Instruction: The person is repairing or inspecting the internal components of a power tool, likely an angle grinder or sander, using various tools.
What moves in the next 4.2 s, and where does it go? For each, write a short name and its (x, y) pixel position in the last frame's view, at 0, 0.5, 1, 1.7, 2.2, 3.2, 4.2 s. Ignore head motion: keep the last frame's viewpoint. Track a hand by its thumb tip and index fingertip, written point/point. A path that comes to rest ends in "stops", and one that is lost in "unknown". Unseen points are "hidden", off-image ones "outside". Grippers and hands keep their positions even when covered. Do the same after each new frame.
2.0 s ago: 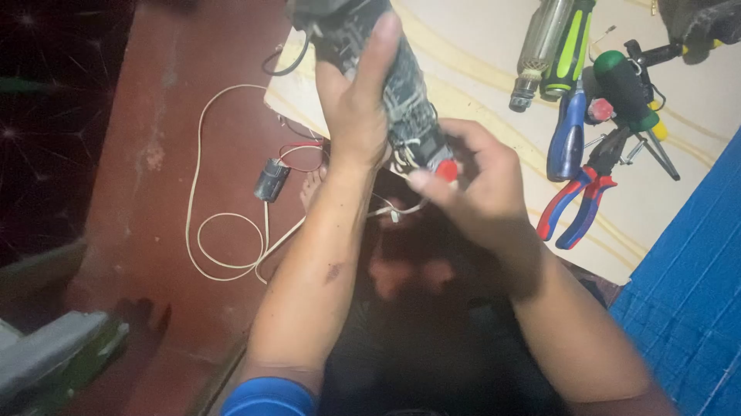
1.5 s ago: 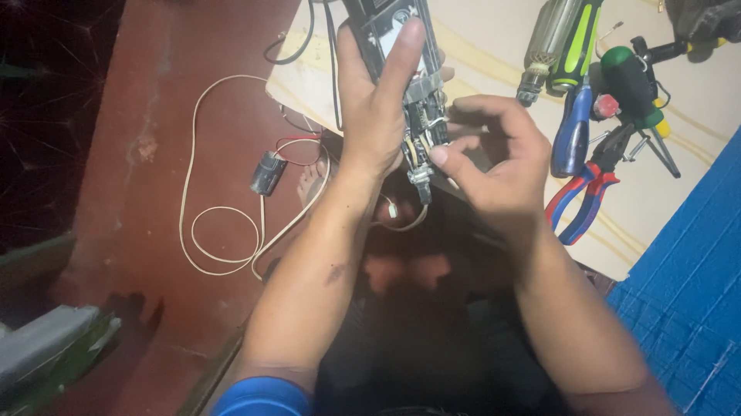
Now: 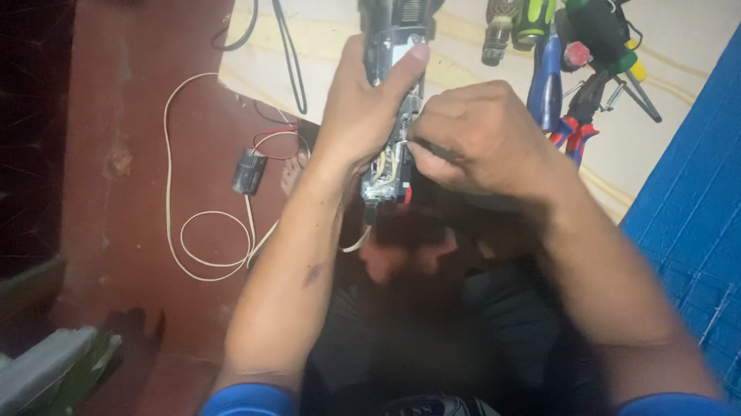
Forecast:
opened angle grinder with red button: (396, 81) (404, 70) (380, 48) (378, 37) (293, 35) (124, 104) (164, 76)
left hand: (419, 52)/(404, 47) (423, 43)/(403, 32) (370, 24)/outside (398, 28)/(385, 1) (264, 8)/(289, 0) (94, 85)/(131, 88) (130, 53)/(120, 46)
right hand: (415, 148)/(425, 138) (425, 135)/(432, 124) (704, 53)/(701, 27) (571, 26)/(575, 11) outside (297, 149)/(298, 147) (306, 92)/(302, 67)

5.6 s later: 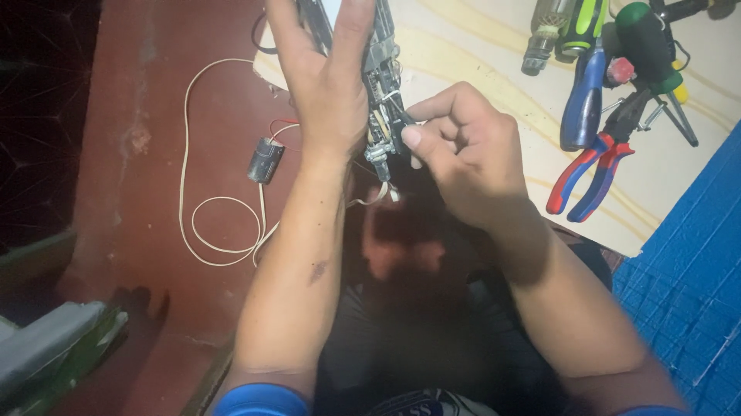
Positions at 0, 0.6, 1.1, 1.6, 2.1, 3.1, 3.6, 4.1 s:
opened angle grinder with red button: (368, 52) (387, 56) (372, 43) (323, 44) (322, 43) (346, 27) stops
thin black test probe: (426, 122) (437, 129) (458, 136) (441, 131) (438, 134) (477, 139) (483, 140) (488, 146)
left hand: (363, 3)/outside outside (384, 30)/outside (239, 23)/outside (252, 24)/outside (353, 33)/(394, 26) (352, 41)/(404, 52) (365, 37)/(393, 34)
right hand: (413, 126)/(415, 118) (426, 141)/(424, 125) (446, 150)/(440, 132) (423, 142)/(412, 107) (395, 140)/(398, 96) (402, 132)/(446, 93) (403, 145)/(452, 114) (410, 150)/(458, 119)

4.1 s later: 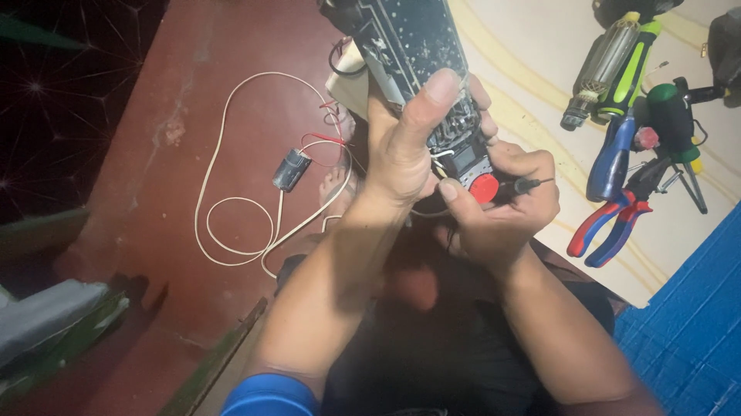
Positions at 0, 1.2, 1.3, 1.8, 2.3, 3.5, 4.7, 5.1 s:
opened angle grinder with red button: (417, 67) (390, 56) (386, 57) (399, 70) (413, 72) (418, 72) (404, 66) (414, 68)
thin black test probe: (521, 186) (502, 208) (500, 210) (494, 194) (490, 194) (484, 190) (487, 189) (495, 188)
left hand: (442, 79)/(457, 79) (378, 110)/(431, 93) (383, 114)/(433, 100) (395, 117)/(438, 112) (407, 115)/(442, 116) (433, 122)/(454, 112) (416, 121)/(447, 110) (410, 108)/(444, 124)
right hand: (448, 179)/(496, 159) (430, 205)/(462, 168) (477, 194)/(467, 161) (464, 173)/(470, 157) (466, 173)/(463, 161) (467, 163)/(472, 167) (466, 164)/(472, 163) (470, 163)/(475, 157)

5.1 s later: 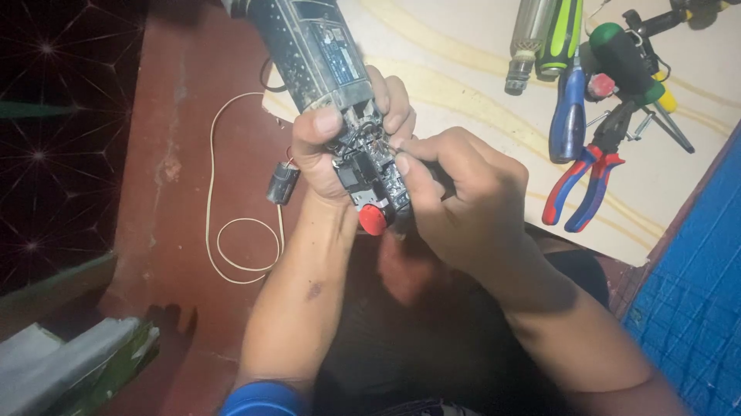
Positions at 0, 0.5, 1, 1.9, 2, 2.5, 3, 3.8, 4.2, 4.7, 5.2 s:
opened angle grinder with red button: (322, 75) (333, 79) (356, 78) (328, 71) (320, 72) (324, 72) (373, 74) (322, 58) (329, 57) (345, 64) (369, 67)
thin black test probe: (438, 176) (439, 184) (445, 183) (445, 176) (442, 178) (447, 180) (469, 153) (459, 161) (450, 148) (455, 137) (448, 135)
left hand: (325, 117)/(374, 121) (344, 121)/(384, 121) (357, 119)/(397, 124) (354, 120)/(384, 109) (358, 123)/(379, 97) (362, 132)/(379, 117) (381, 124)/(414, 119) (318, 90)/(362, 66) (332, 66)/(355, 56) (330, 67)/(326, 21) (364, 44)/(374, 31)
right hand: (407, 156)/(410, 148) (410, 171)/(416, 167) (415, 169)/(423, 170) (413, 157)/(421, 157) (414, 158)/(423, 159) (412, 166)/(423, 170) (424, 147)/(425, 127) (412, 173)/(424, 158) (383, 165)/(419, 105) (418, 136)/(406, 123) (415, 132)/(408, 135)

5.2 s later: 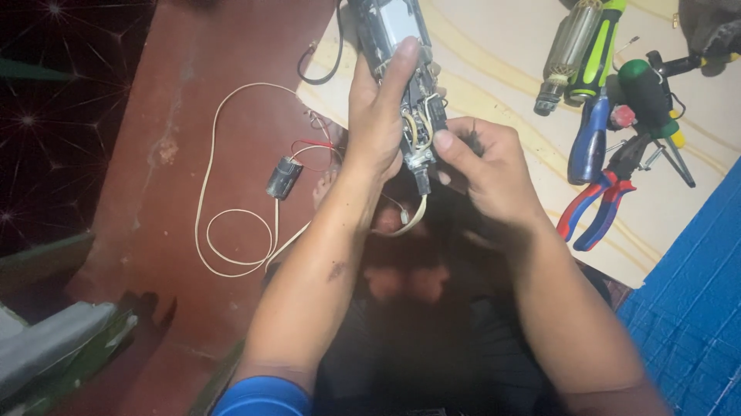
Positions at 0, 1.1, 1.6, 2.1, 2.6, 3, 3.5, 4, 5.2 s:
opened angle grinder with red button: (405, 69) (394, 60) (397, 55) (411, 62) (405, 64) (363, 60) (365, 42) (365, 48) (371, 51)
thin black test probe: (472, 143) (465, 166) (472, 173) (489, 153) (503, 153) (490, 136) (479, 123) (493, 104) (493, 104)
left hand: (408, 45)/(413, 36) (390, 47)/(424, 60) (405, 86)/(441, 80) (440, 92)/(442, 68) (414, 84)/(435, 65) (357, 101)/(409, 34) (358, 44)/(408, 39) (387, 62)/(402, 23) (397, 53)/(402, 48)
right hand: (442, 136)/(431, 140) (426, 156)/(426, 150) (432, 166)/(433, 144) (434, 151)/(467, 126) (450, 149)/(469, 138) (417, 178)/(447, 147) (451, 126)/(471, 104) (409, 143)/(443, 102) (416, 143)/(442, 113)

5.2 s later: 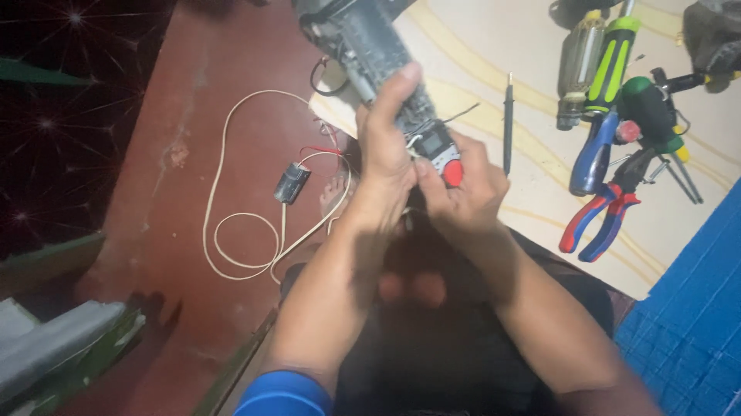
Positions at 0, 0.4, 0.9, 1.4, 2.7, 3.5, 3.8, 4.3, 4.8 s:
opened angle grinder with red button: (384, 69) (395, 64) (399, 69) (412, 72) (423, 103) (433, 119) (436, 114) (417, 110) (417, 110)
thin black test probe: (508, 125) (508, 125) (508, 125) (508, 125) (508, 125) (508, 125) (508, 125) (508, 125) (477, 147)
left hand: (410, 72)/(413, 68) (422, 74)/(428, 66) (424, 78)/(425, 75) (442, 82)/(386, 96) (444, 85)/(441, 92) unknown
right hand: (424, 158)/(450, 130) (422, 149)/(444, 101) (424, 156)/(447, 121) (430, 153)/(456, 133) (428, 155)/(456, 142) (432, 159)/(458, 151) (436, 158)/(458, 147) (476, 156)/(495, 146) (517, 151)/(517, 130)

